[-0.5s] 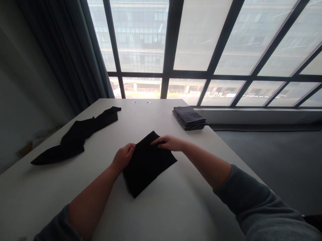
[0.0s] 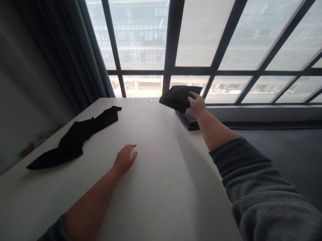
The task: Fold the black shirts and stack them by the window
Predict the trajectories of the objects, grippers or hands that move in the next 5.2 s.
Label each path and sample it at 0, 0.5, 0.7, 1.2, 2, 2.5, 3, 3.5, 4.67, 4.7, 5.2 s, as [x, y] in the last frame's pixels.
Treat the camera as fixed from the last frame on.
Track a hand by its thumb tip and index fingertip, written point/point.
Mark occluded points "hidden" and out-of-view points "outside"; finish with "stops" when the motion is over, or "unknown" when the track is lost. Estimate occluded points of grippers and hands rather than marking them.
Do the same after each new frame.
black shirt: [180, 98] [194, 112] stops
black polo shirt: [77, 136] [77, 136] [77, 136] [77, 134] [121, 155] [138, 156] [133, 160] [142, 164] [119, 164] [120, 163] [129, 132]
left hand: [135, 152]/[137, 147] [136, 155]/[138, 150] [137, 155]/[138, 150] [74, 155]/[67, 152] [145, 181]/[146, 177] [128, 162]/[130, 160] [130, 185]/[142, 162] [132, 164]/[134, 161] [62, 138]/[71, 132] [57, 134]/[65, 130] outside
right hand: [189, 97]/[190, 91] [197, 118]/[203, 115] [196, 125]/[201, 120] [169, 158]/[164, 153] [156, 165]/[153, 165] [170, 168]/[170, 167] [152, 185]/[147, 173] [170, 164]/[170, 165] [157, 153]/[154, 144] [161, 149]/[160, 141] [213, 90]/[219, 87]

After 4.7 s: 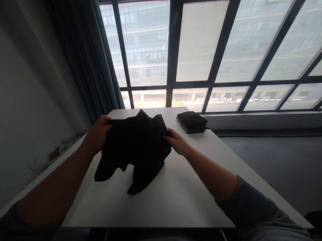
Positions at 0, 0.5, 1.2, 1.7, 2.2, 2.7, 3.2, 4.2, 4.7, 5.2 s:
black polo shirt: [137, 147] [141, 128] [167, 167] [166, 166] [162, 166] [162, 159] [160, 161] [161, 162] [164, 160] [163, 161]
left hand: [111, 125]/[113, 124] [81, 83]/[83, 88] [142, 178]/[144, 178] [131, 172]/[133, 173] [153, 167]/[154, 164] [160, 165]/[164, 154] [150, 148]/[149, 151] [147, 149]/[147, 149] [159, 162]/[163, 159] [157, 157]/[160, 155]
right hand: [162, 136]/[162, 135] [189, 102]/[192, 101] [205, 173]/[206, 171] [196, 179]/[193, 177] [166, 168]/[163, 165] [165, 158]/[171, 163] [172, 160]/[175, 159] [176, 166]/[173, 162] [173, 157]/[173, 159] [173, 156]/[176, 155]

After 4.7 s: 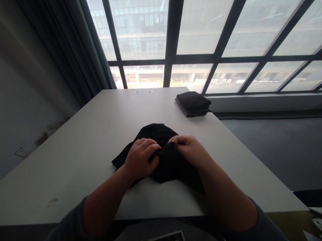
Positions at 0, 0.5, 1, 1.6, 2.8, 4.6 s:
black polo shirt: [162, 157] [161, 158] [156, 160] [153, 157] [162, 153] [151, 145]
left hand: [155, 153]/[160, 150] [152, 147]/[157, 143] [140, 138]/[142, 136] [136, 135]/[137, 133] [153, 160]/[159, 154] [127, 124]/[119, 101]
right hand: [172, 146]/[172, 149] [173, 147]/[176, 144] [167, 160]/[167, 157] [158, 166]/[164, 157] [172, 140]/[166, 133] [171, 116]/[170, 100]

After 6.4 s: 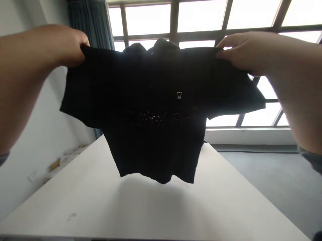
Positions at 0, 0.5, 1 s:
black polo shirt: [155, 110] [142, 146] [129, 179]

